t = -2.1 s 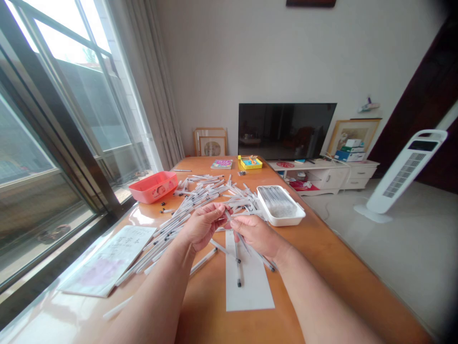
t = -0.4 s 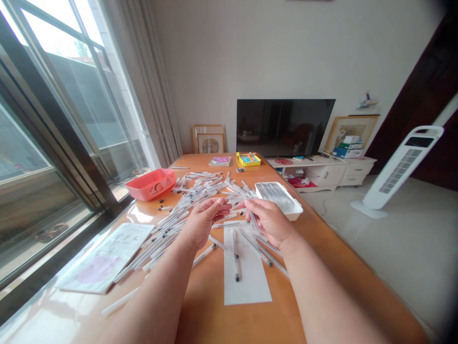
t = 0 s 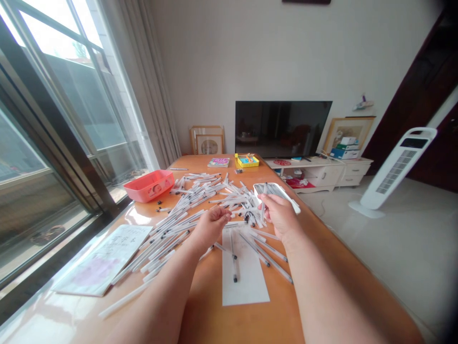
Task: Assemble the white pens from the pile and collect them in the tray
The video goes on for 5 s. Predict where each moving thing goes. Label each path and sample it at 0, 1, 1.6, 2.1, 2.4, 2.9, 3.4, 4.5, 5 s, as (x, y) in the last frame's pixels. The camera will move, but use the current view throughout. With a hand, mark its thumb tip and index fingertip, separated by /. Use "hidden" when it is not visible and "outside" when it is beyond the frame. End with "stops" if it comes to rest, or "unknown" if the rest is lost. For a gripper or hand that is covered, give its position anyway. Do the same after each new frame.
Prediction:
white pen: (263, 210) (267, 198) (269, 196) (269, 196) (269, 197) (269, 197) (264, 200) (239, 208) (236, 210)
left hand: (233, 215)/(233, 217) (239, 222)/(241, 222) (247, 219)/(252, 219) (246, 221)/(249, 220) (241, 221)/(246, 220) (250, 222)/(249, 221) (236, 205)/(235, 203) (224, 217)/(222, 216) (220, 215)/(221, 211)
right hand: (261, 194)/(259, 201) (265, 193)/(261, 200) (269, 191)/(267, 197) (269, 190)/(267, 196) (269, 190)/(267, 195) (269, 189)/(267, 195) (265, 193)/(265, 194) (244, 200)/(245, 203) (248, 204)/(249, 208)

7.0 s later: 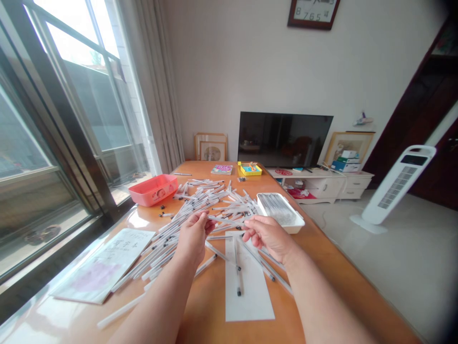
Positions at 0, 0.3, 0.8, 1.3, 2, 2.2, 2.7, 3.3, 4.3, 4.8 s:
white pen: (228, 223) (234, 217) (243, 206) (273, 196) hidden hidden hidden hidden hidden hidden
left hand: (210, 212)/(209, 212) (218, 215)/(216, 217) (232, 224)/(229, 225) (228, 221)/(224, 225) (228, 221)/(225, 224) (227, 219)/(224, 224) (224, 218)/(220, 222) (216, 215)/(214, 220) (226, 230)/(228, 227) (237, 220)/(238, 217)
right hand: (246, 222)/(245, 229) (254, 210)/(254, 217) (233, 223)/(231, 228) (276, 208)/(276, 208) (283, 213)/(283, 207) (285, 215)/(282, 210) (285, 214)/(282, 209) (261, 222)/(257, 221) (270, 212)/(265, 206) (275, 209)/(270, 204)

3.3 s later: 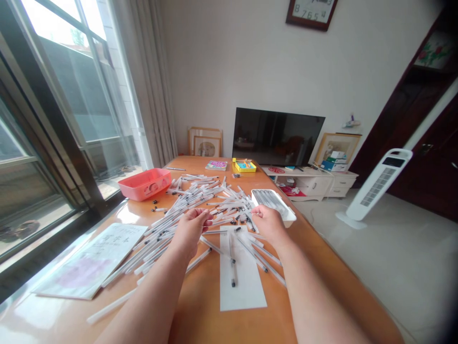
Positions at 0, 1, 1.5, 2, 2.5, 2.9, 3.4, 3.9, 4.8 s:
white pen with dark refill: hidden hidden hidden hidden hidden hidden hidden (236, 219) (241, 211)
left hand: (211, 210)/(209, 215) (221, 224)/(223, 222) (232, 215)/(233, 212) (238, 214)/(238, 216) (233, 210)/(232, 208) (238, 216)/(235, 215) (223, 222)/(222, 224) (230, 230)/(220, 234) (223, 216)/(222, 234)
right hand: (255, 217)/(252, 216) (264, 207)/(260, 202) (269, 204)/(264, 199) (269, 203)/(263, 199) (267, 204)/(261, 201) (267, 203)/(261, 201) (265, 204)/(258, 203) (249, 212)/(246, 215) (264, 199)/(263, 200)

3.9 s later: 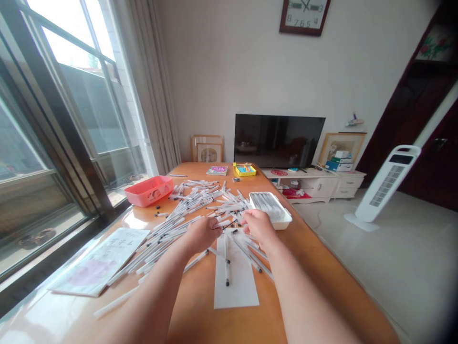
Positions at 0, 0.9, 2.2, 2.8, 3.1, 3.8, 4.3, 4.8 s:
white pen with dark refill: (230, 222) (234, 214) (225, 224) (220, 226) stops
left hand: (224, 232)/(215, 236) (217, 218)/(217, 235) (223, 230)/(224, 235) (221, 229)/(220, 234) stops
right hand: (244, 214)/(241, 217) (256, 201)/(256, 203) (231, 214)/(231, 219) (237, 213)/(233, 215) (238, 227)/(235, 227) (239, 230)/(237, 232) stops

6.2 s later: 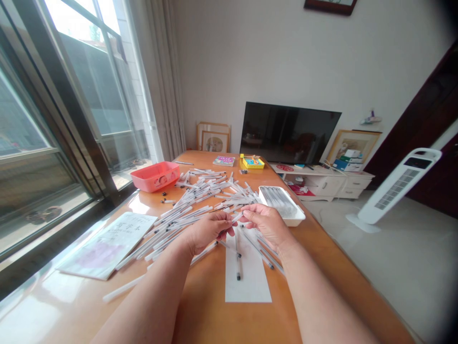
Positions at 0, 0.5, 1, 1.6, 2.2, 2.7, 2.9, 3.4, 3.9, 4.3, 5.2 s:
right hand: (244, 212)/(242, 211) (244, 215)/(247, 220) (248, 208)/(250, 224) (247, 209)/(248, 219) (247, 210)/(245, 217) (247, 207)/(252, 221) (251, 204)/(248, 214) (246, 205)/(248, 213) (249, 204)/(245, 211) (248, 204)/(247, 214) (248, 204)/(249, 213)

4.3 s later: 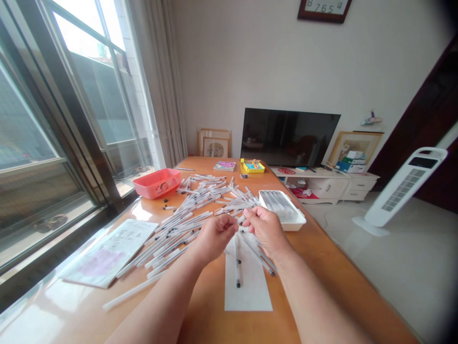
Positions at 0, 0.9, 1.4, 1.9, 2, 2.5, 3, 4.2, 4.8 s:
white pen with dark refill: (242, 219) (241, 220) (245, 218) (263, 212) (264, 212) (262, 213) (260, 214) (263, 210) (264, 209)
left hand: (242, 228)/(239, 230) (243, 228)/(241, 233) (235, 218)/(236, 218) (226, 225)/(229, 222) (224, 226)/(228, 224) (223, 232)/(230, 232) (208, 217)/(212, 212) (219, 212)/(219, 212) (221, 212)/(220, 212)
right hand: (246, 209)/(246, 219) (247, 209)/(248, 218) (256, 204)/(255, 213) (282, 198)/(279, 204) (282, 198)/(279, 204) (278, 200)/(276, 207) (279, 200)/(276, 206) (282, 197)/(278, 205) (282, 197)/(279, 205)

